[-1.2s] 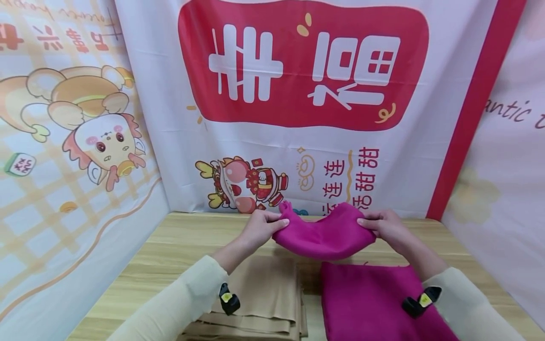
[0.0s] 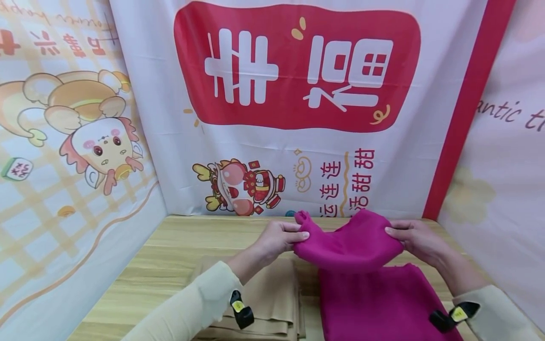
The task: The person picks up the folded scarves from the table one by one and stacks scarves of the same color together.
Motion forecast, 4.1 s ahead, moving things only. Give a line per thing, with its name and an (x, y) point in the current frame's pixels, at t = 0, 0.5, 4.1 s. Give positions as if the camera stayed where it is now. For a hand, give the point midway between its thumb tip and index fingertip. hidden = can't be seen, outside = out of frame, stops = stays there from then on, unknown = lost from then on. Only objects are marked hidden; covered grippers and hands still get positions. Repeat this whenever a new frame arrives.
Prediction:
folded magenta scarf: (348, 245) (359, 248) (390, 291)
left hand: (305, 231) (314, 234) (341, 284)
right hand: (378, 230) (391, 233) unknown

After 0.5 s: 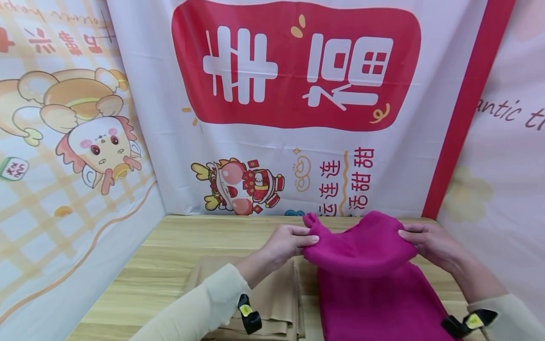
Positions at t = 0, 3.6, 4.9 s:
folded magenta scarf: (359, 248) (390, 290) (389, 298)
left hand: (314, 234) (341, 284) (337, 306)

